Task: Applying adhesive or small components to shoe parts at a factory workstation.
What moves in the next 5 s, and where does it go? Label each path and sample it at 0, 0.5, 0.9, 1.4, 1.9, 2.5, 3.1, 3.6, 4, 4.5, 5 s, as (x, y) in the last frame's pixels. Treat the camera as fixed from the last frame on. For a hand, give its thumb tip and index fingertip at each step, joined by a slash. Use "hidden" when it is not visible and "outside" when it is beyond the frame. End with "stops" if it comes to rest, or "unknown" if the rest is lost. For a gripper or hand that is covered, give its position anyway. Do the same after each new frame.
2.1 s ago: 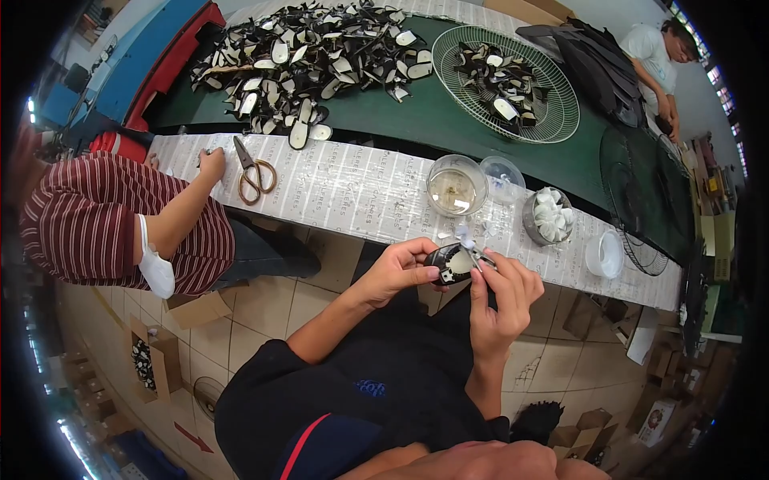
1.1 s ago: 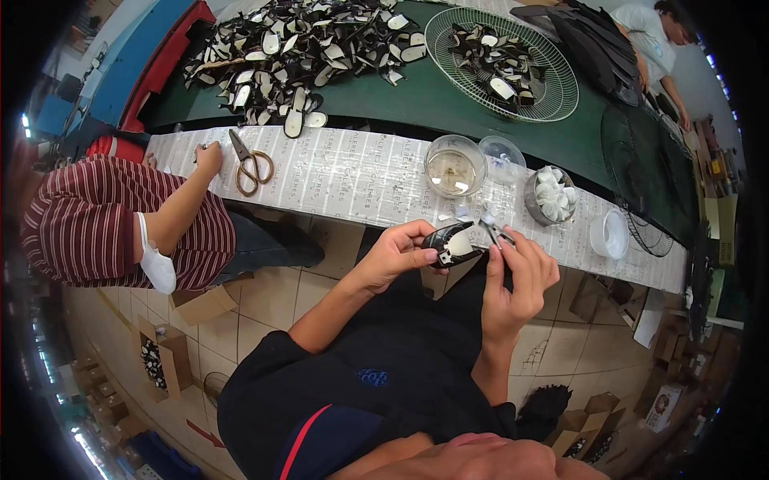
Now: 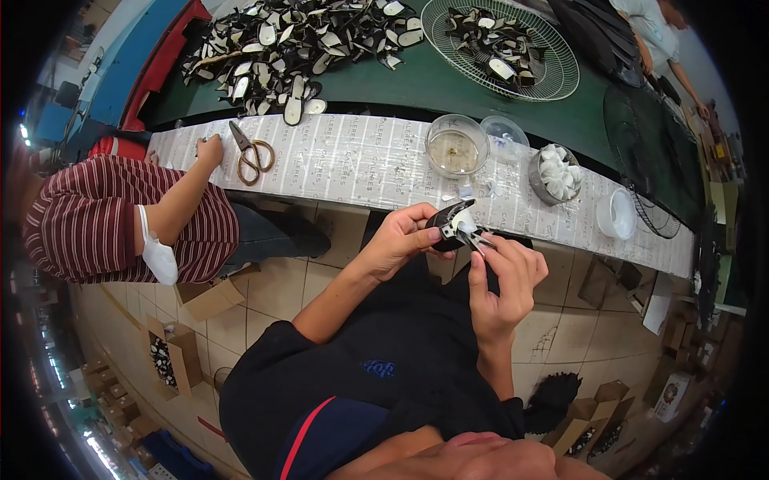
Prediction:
black and cream shoe upper: (449, 226) (451, 226) (449, 227) (452, 227) (454, 226) (454, 227) (456, 225) (452, 228) (460, 213) hidden hidden
metal clip with white pad: (475, 236) (486, 238) (477, 236) (493, 236) (507, 230) (508, 228) (483, 238) (467, 239) (512, 264) (532, 284) (513, 260)
black and cream shoe upper: (293, 110) (293, 110) (293, 110) (293, 110) (293, 110) (293, 110) (293, 110) (293, 110) (293, 110) (293, 110) (269, 105)
left hand: (438, 231)/(445, 228) (439, 231)/(444, 228) (438, 232)/(442, 231) (440, 230)/(443, 232) (440, 229)/(442, 231) (439, 230)/(444, 232) (443, 235)/(454, 221) (442, 240)/(455, 222) (460, 230)/(469, 210) (388, 63)/(364, 44) (283, 108)/(274, 98)
right hand: (477, 253)/(488, 247) (490, 254)/(502, 249) (483, 255)/(493, 249) (500, 252)/(509, 246) (516, 247)/(522, 242) (517, 244)/(525, 239) (488, 254)/(499, 249) (476, 257)/(485, 249) (528, 271)/(531, 266) (548, 293)/(543, 286) (529, 271)/(524, 269)

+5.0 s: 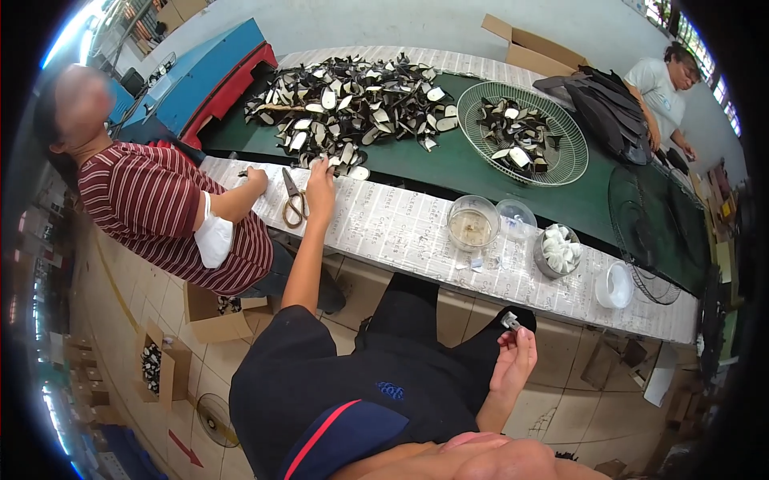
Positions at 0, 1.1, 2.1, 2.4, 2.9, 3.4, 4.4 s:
metal clip with white pad: (511, 322) (514, 289) (449, 301) (432, 301) (430, 296) (433, 298) (443, 277)
black and cream shoe upper: (323, 162) (435, 283) (412, 285) (415, 290) (413, 289) (415, 286) (419, 279)
left hand: (333, 167)/(327, 157) (422, 261)/(445, 270) (404, 292)/(417, 263) (411, 303)/(426, 277) (409, 303)/(423, 276) (411, 298)/(425, 273) (417, 288)/(427, 272)
right hand: (524, 332)/(520, 330) (533, 294)/(525, 293) (461, 310)/(469, 304) (441, 313)/(448, 307) (436, 308)/(444, 302) (440, 310)/(448, 303) (448, 292)/(459, 288)

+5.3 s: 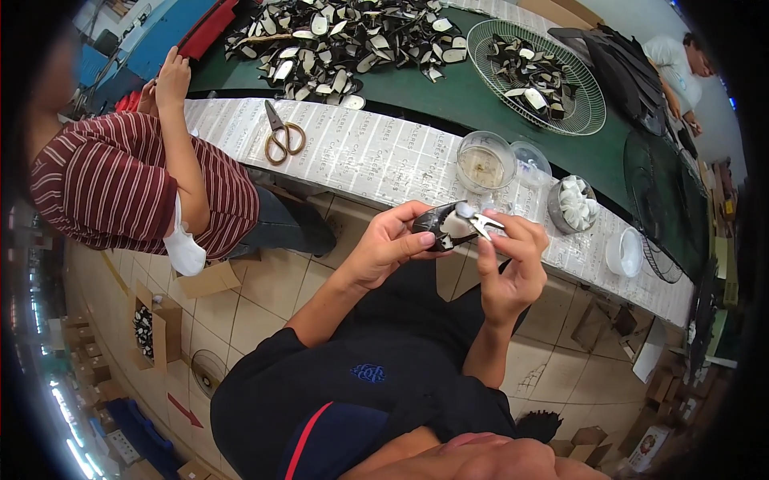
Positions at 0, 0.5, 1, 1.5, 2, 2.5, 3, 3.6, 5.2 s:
metal clip with white pad: (478, 220) (488, 211) (475, 218) (520, 216) (483, 225) (495, 218) (515, 219) (514, 252) (518, 263)
black and cream shoe upper: (443, 226) (446, 225) (445, 229) (451, 230) (455, 235) (457, 233) (464, 231) (472, 230) (477, 247)
left hand: (431, 236)/(442, 219) (431, 237)/(441, 221) (434, 238)/(445, 219) (433, 232)/(452, 219) (441, 237)/(457, 221) (442, 238)/(458, 222) unknown
right hand: (478, 240)/(494, 237) (485, 231)/(500, 229) (476, 239)/(491, 235) (520, 234)/(534, 235) (490, 245)/(502, 244) (496, 237)/(507, 236) (517, 239)/(532, 238) (515, 271)/(526, 270) (521, 279)/(531, 280)

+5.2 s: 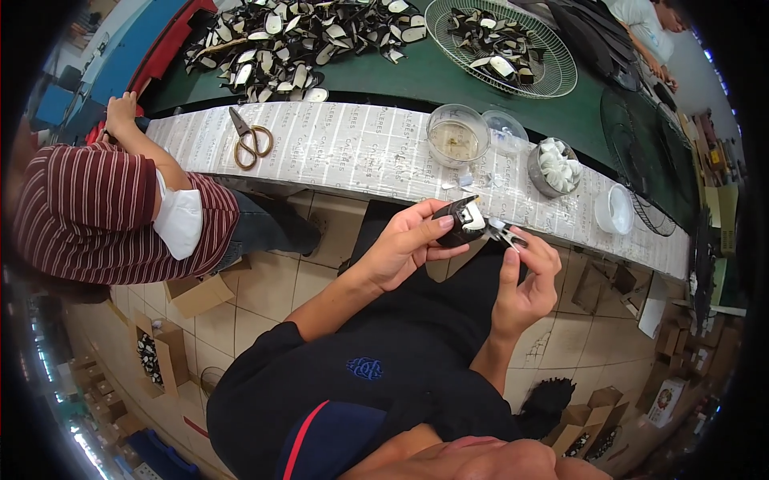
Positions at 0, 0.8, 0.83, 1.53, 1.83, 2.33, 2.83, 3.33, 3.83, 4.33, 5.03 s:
metal clip with white pad: (503, 233) (505, 230) (498, 229) (520, 248) (505, 247) (475, 231) (484, 222) (531, 235) (513, 242) (504, 242) (501, 248)
black and cream shoe upper: (458, 222) (453, 221) (450, 220) (464, 187) (481, 178) (466, 174) (461, 188) hidden hidden hidden hidden
left hand: (447, 218)/(460, 212) (439, 217)/(450, 211) (438, 216)/(449, 211) (451, 183)/(464, 177) (467, 169)/(481, 168) (445, 161)/(465, 171) (436, 175)/(458, 184) (495, 30)/outside (291, 85)/(284, 86) (345, 120)/(342, 110) (376, 159)/(367, 147)
right hand: (509, 249)/(519, 249) (504, 245)/(514, 243) (502, 246)/(511, 244) (538, 242)/(537, 244) (517, 235)/(522, 223) (479, 233)/(487, 195) (491, 225)/(493, 189) (546, 233)/(571, 210) (525, 255)/(517, 252) (515, 256)/(509, 255) (511, 259)/(504, 256)

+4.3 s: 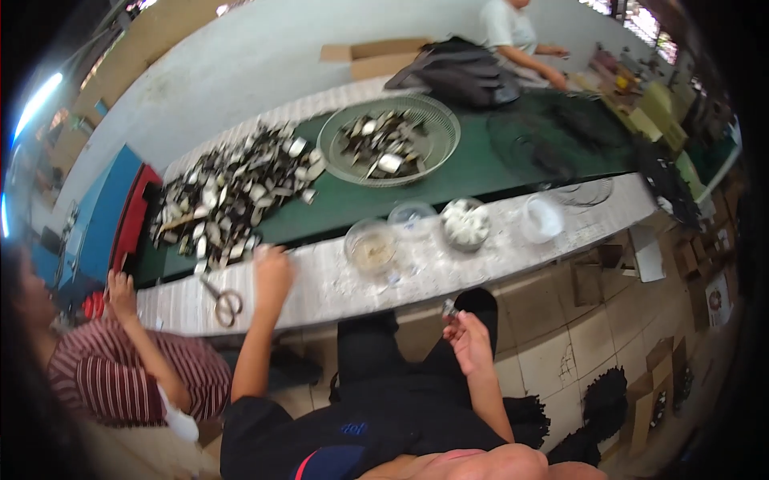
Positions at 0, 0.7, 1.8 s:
metal clip with white pad: (449, 310) (456, 313) (434, 300)
black and cream shoe upper: hidden (326, 287) (353, 299)
left hand: (290, 265)/(285, 258) (323, 288)/(314, 281) (342, 307)/(349, 295)
right hand: (464, 315)/(459, 317) (468, 318)/(461, 319) (451, 295)/(446, 295)

